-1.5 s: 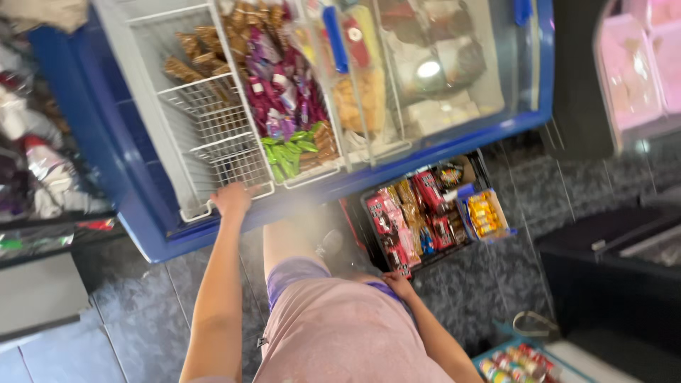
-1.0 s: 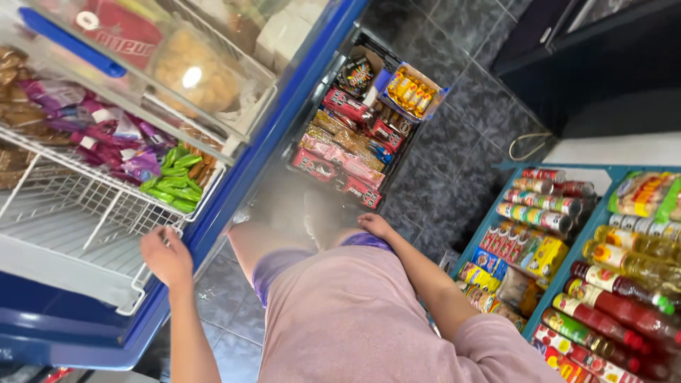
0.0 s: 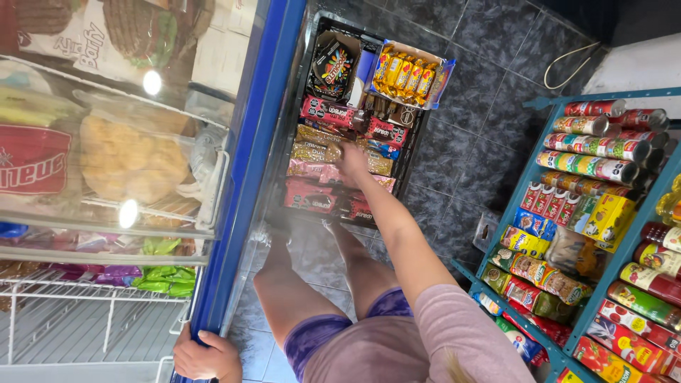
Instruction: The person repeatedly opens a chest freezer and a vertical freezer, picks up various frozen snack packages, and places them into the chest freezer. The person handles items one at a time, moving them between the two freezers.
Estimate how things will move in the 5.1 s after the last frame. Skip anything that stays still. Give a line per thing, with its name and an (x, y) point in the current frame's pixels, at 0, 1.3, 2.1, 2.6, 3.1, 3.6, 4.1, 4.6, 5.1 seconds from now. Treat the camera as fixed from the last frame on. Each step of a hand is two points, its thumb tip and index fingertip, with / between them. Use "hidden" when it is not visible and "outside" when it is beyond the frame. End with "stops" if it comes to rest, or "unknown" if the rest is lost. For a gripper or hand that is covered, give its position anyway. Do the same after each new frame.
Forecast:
gold dulce de leche ice cream packet: (325, 139) (273, 274) outside outside (3, 321) (6, 308) (17, 298) outside hidden
left hand: (199, 334)/(187, 325) (277, 346)/(243, 310) outside outside (32, 309)/(7, 313) (24, 314)/(32, 305) (27, 301)/(30, 305) (83, 340)/(63, 338) (244, 305)/(228, 285)
right hand: (336, 161)/(336, 144) (269, 277)/(272, 272) outside (206, 354)/(194, 346) (212, 363)/(206, 355) (215, 369)/(210, 360) (216, 370)/(211, 360) (239, 352)/(236, 341) (352, 258)/(350, 250)

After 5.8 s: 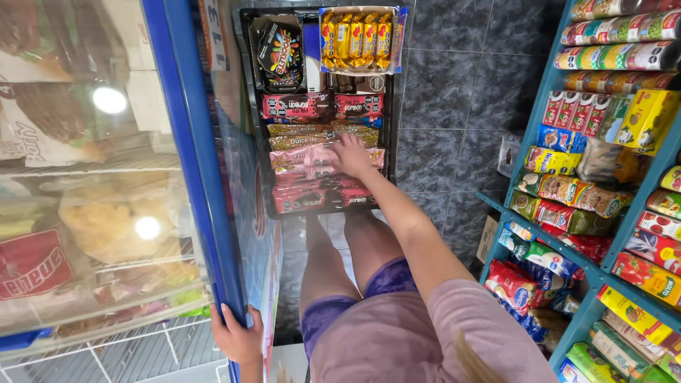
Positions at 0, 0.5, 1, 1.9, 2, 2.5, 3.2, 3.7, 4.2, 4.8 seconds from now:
gold dulce de leche ice cream packet: (306, 140) (306, 140) (316, 139) (296, 232) (276, 301) outside outside outside (46, 381) (73, 356)
left hand: (245, 307)/(223, 307) (245, 307)/(223, 308) (243, 305)/(221, 307) (243, 314)/(217, 308) (236, 316)/(211, 312) outside/(208, 378) outside outside (65, 364)/(60, 371) (101, 367)/(84, 377)
right hand: (328, 161)/(330, 149) (334, 153)/(334, 144) (338, 142)/(343, 146) (340, 187)/(338, 179) (316, 230)/(310, 212) outside outside outside outside outside

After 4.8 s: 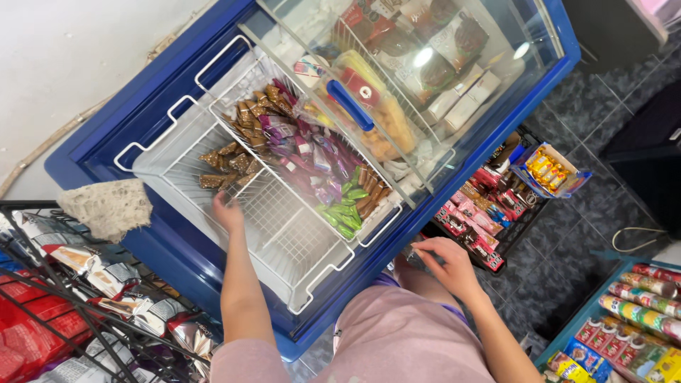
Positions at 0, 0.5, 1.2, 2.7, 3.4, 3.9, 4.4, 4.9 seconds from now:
light pink ice cream packet: (477, 214) (477, 214) (477, 214) (482, 210) (465, 222) (472, 219) (470, 219) (460, 223)
left hand: (234, 195)/(220, 189) (403, 247)/(411, 241) (454, 223)/(465, 211) (474, 230)/(485, 222) (443, 222)/(439, 224) (461, 211)/(470, 205) (457, 223)/(456, 219) (462, 218)/(463, 212)
right hand: (419, 252)/(413, 248) (476, 244)/(471, 241) (502, 233)/(500, 227) (503, 221)/(504, 219) (507, 224)/(510, 227) (478, 226)/(478, 211) (484, 219)/(490, 217) (483, 225)/(482, 221)

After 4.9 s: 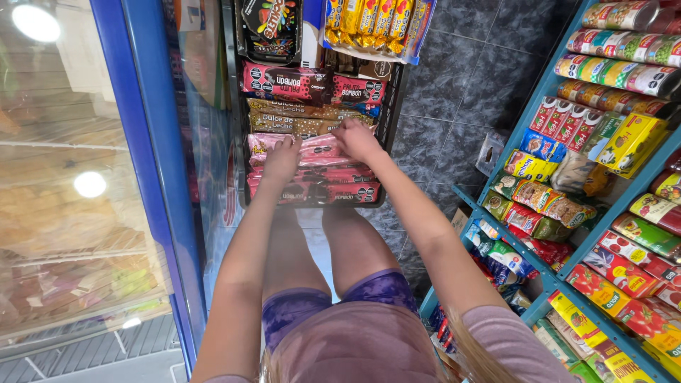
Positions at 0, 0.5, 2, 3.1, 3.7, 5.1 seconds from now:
gold dulce de leche ice cream packet: (311, 127) (311, 127) (311, 127) (299, 134) outside outside
left hand: (301, 156)/(300, 141) (300, 158)/(298, 141) (315, 158)/(305, 145) (290, 196)/(284, 172) outside (113, 341)/(102, 335)
right hand: (333, 144)/(332, 134) (341, 147)/(337, 143) (323, 157)/(317, 150) (327, 148)/(321, 145) (256, 375)/(243, 339) (247, 346)/(249, 331)

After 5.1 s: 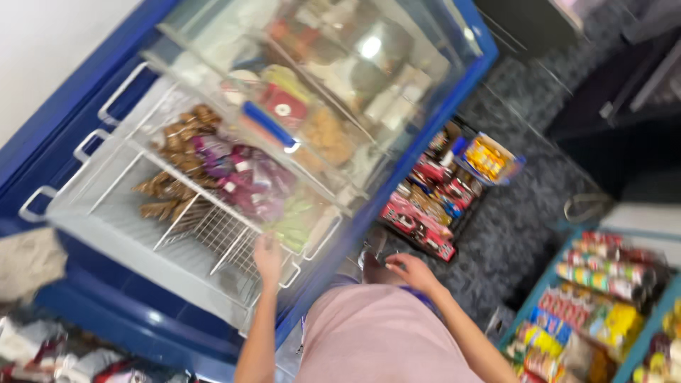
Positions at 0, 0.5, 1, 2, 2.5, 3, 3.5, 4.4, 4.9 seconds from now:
gold dulce de leche ice cream packet: hidden (424, 193) (419, 188) (439, 189) (468, 202) (325, 240) (121, 250) (103, 217) (87, 219)
left hand: (274, 240)/(271, 232) (377, 224)/(389, 206) (380, 219)/(381, 210) (375, 228)/(375, 221) (465, 215)/(464, 194) (310, 236)/(302, 234) (124, 258)/(121, 256) (88, 224)/(85, 226) (65, 225)/(63, 226)
right hand: (388, 265)/(387, 261) (426, 238)/(425, 237) (421, 195)/(415, 182) (475, 202)/(472, 201) (481, 197)/(482, 189) (379, 221)/(371, 211) (375, 228)/(369, 220) (364, 253)/(360, 245) (366, 262)/(364, 251)

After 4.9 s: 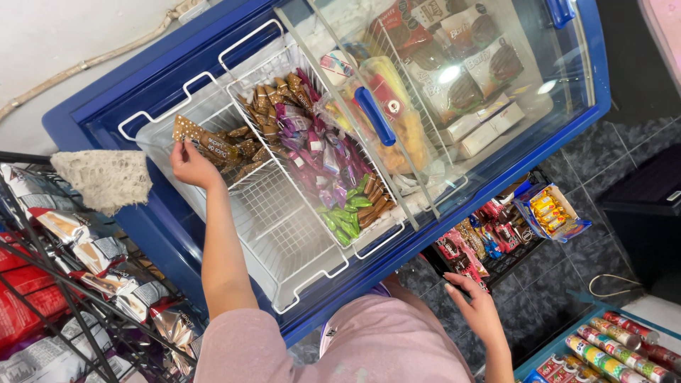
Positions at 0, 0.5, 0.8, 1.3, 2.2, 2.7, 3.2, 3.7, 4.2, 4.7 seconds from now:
gold dulce de leche ice cream packet: (202, 141) (215, 138) (210, 138) (225, 150) hidden hidden hidden hidden hidden hidden
gold dulce de leche ice cream packet: hidden hidden hidden hidden (490, 237) (481, 228) (474, 226) (477, 226) (508, 229) (518, 275)
left hand: (184, 140)/(181, 140) (198, 137)/(196, 135) (189, 139)/(186, 136) (206, 151)/(190, 147) (416, 260)/(428, 233) (422, 257)/(428, 237) (422, 258)/(425, 239) (421, 256)/(425, 237) (422, 257)/(427, 237) (455, 240)/(453, 233)
right hand: (448, 288)/(445, 276) (446, 295)/(444, 283) (445, 294)/(440, 282) (446, 297)/(443, 285) (464, 272)/(462, 268) (483, 245)/(481, 243) (473, 239)/(475, 242) (471, 239)/(472, 244) (513, 244)/(512, 247) (562, 276)/(557, 274)

